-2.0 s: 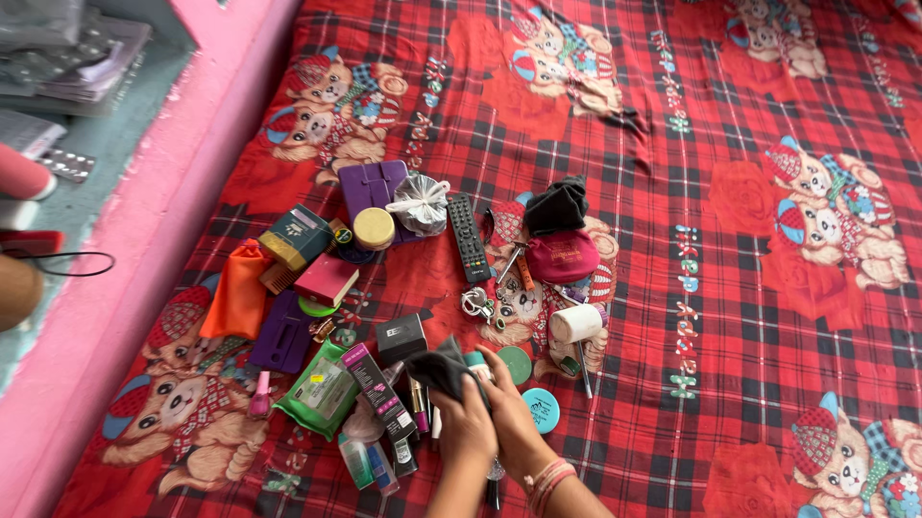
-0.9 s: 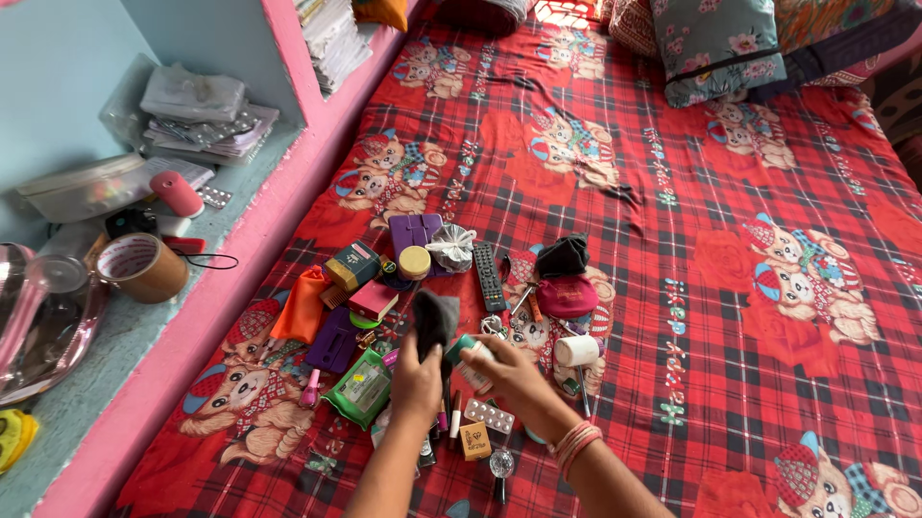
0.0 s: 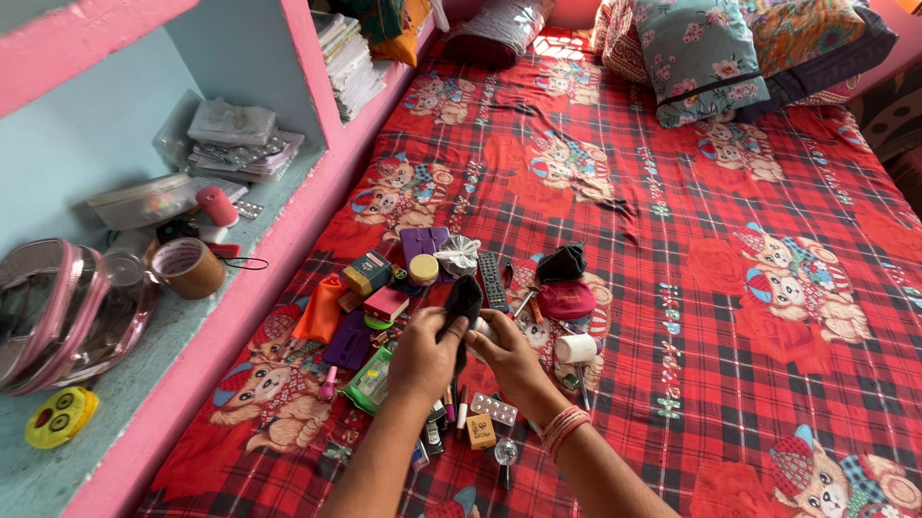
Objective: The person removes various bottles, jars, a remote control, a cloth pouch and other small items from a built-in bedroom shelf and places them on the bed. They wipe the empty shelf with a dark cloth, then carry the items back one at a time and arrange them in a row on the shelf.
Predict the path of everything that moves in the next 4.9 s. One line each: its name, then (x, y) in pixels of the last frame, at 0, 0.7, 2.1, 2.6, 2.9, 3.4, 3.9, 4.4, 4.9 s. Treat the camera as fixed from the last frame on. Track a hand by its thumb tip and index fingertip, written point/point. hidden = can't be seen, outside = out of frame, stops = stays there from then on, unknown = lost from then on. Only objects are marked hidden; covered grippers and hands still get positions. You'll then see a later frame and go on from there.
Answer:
dark grey cloth: (462, 299) (487, 354) hidden hidden hidden hidden hidden hidden hidden
small white jar with teal lid: (480, 327) hidden outside outside outside outside outside stops
left hand: (463, 319)/(457, 321) (503, 385)/(479, 346) outside outside outside outside outside outside (196, 370)/(204, 344)
right hand: (470, 331)/(468, 318) (516, 331)/(504, 332) outside outside outside outside outside outside (319, 359)/(295, 322)

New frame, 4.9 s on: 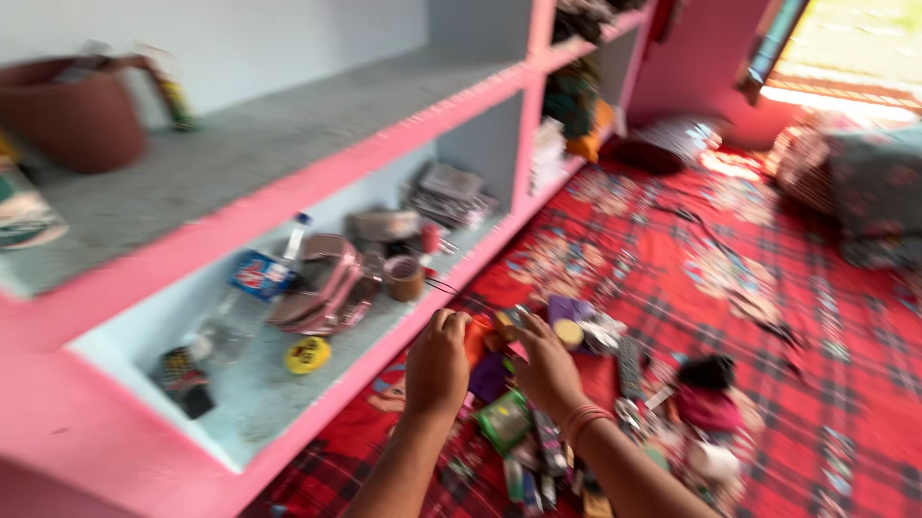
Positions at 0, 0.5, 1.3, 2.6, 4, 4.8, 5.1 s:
dark grey cloth: hidden (600, 454) (600, 454) (542, 463) (500, 471) (520, 458) (537, 417)
green hair oil bottle with dark cap: hidden (551, 486) (551, 486) (551, 486) (551, 486) (566, 501) (554, 470)
left hand: (457, 335)/(464, 320) (580, 361)/(580, 360) (571, 405)/(574, 399) (538, 438)/(535, 421) (500, 418)/(500, 426) (513, 420)/(520, 419) (543, 408)/(542, 396)
right hand: (517, 358)/(506, 325) (669, 418)/(663, 409) (620, 473)/(609, 453) (568, 421)/(561, 420) (557, 482)/(555, 456) (573, 463)/(569, 480) (569, 428)/(549, 431)

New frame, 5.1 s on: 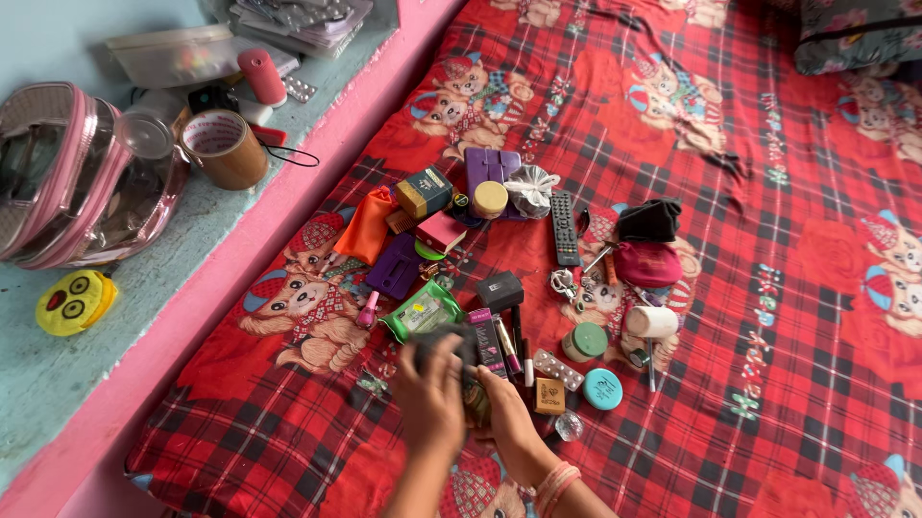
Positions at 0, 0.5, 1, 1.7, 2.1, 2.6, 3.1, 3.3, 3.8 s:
dark grey cloth: (449, 350) (420, 318) (452, 393) (485, 391) (489, 337) (474, 327) (528, 340) stops
green hair oil bottle with dark cap: (477, 399) (465, 407) (426, 350) (495, 344) (538, 362) (555, 359) (589, 285) (441, 193) hidden
left hand: (449, 356)/(449, 336) (438, 342)/(431, 325) (396, 366)/(448, 352) (483, 399)/(492, 386) (486, 398)/(481, 369) (464, 367)/(465, 344) (478, 313)/(485, 288) (414, 280)/(409, 236) unknown
right hand: (488, 371)/(462, 374) (476, 378)/(446, 367) (464, 380)/(473, 366) (514, 375)/(512, 379) (535, 360)/(523, 373) (526, 357)/(520, 371) (538, 303)/(530, 293) (424, 243)/(422, 225) outside

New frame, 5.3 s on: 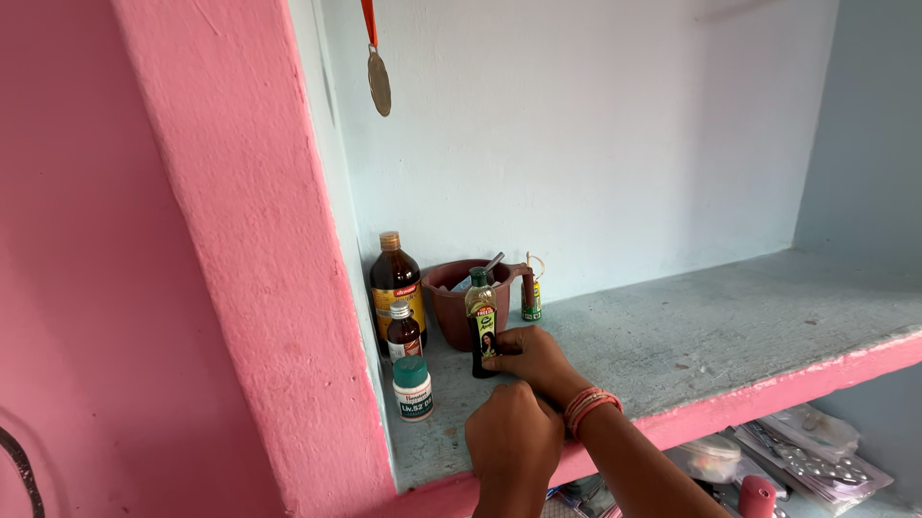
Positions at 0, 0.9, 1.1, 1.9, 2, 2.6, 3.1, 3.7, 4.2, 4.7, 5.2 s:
green hair oil bottle with dark cap: (481, 322) (525, 333) stops
left hand: (533, 405)/(524, 415) (565, 394)/(559, 392) (637, 431)/(634, 405) outside outside outside outside outside outside outside outside
right hand: (488, 369)/(488, 350) (625, 432)/(620, 391) outside/(686, 470) outside outside outside outside outside outside outside outside

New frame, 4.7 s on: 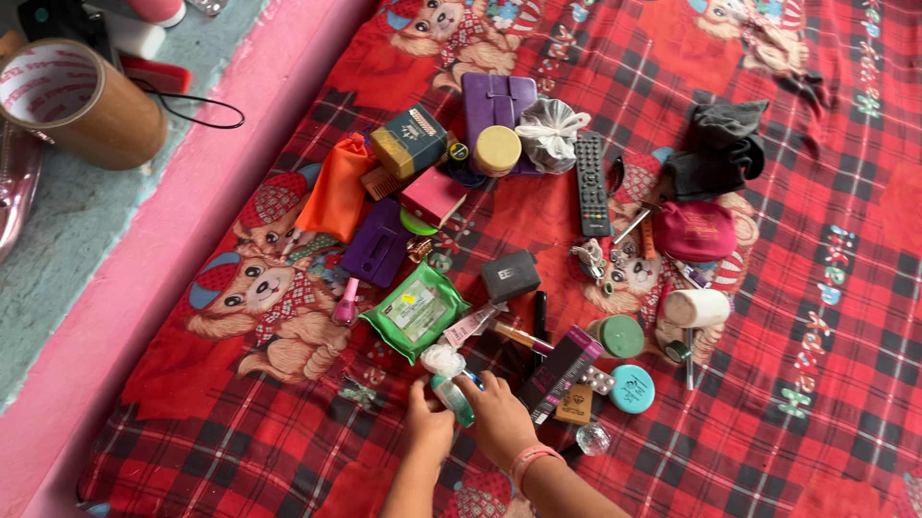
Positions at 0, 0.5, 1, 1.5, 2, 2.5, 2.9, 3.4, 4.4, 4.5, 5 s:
small clear bottle with blue cap and label: (473, 380) (452, 395) (402, 432) outside hidden hidden hidden hidden hidden hidden hidden
left hand: (455, 405)/(431, 373) (421, 356)/(419, 323) (260, 282)/(239, 246) unknown
right hand: (480, 420)/(461, 379) (431, 362)/(425, 349) (336, 439)/(305, 477) unknown

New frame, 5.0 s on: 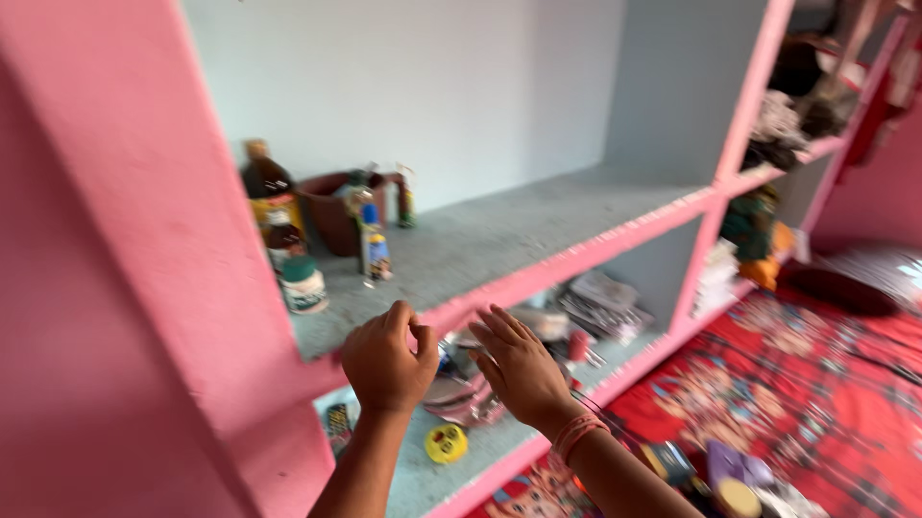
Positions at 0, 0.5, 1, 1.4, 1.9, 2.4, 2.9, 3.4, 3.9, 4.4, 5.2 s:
small white bottle with mint green cap: outside outside outside outside outside outside (631, 430) (469, 290) (402, 286) (397, 281) (402, 278)
left hand: (416, 323)/(408, 326) (642, 446)/(646, 432) outside outside outside (685, 485)/(661, 470) (659, 444)/(653, 453) (480, 329)/(459, 312) (390, 332)/(382, 335) (386, 334)/(377, 336) (396, 312)/(378, 293)
right hand: (479, 357)/(477, 325) outside outside outside outside outside (649, 401)/(650, 377) (468, 310)/(468, 288) (399, 307)/(405, 284) (402, 307)/(406, 277) (411, 311)/(403, 281)

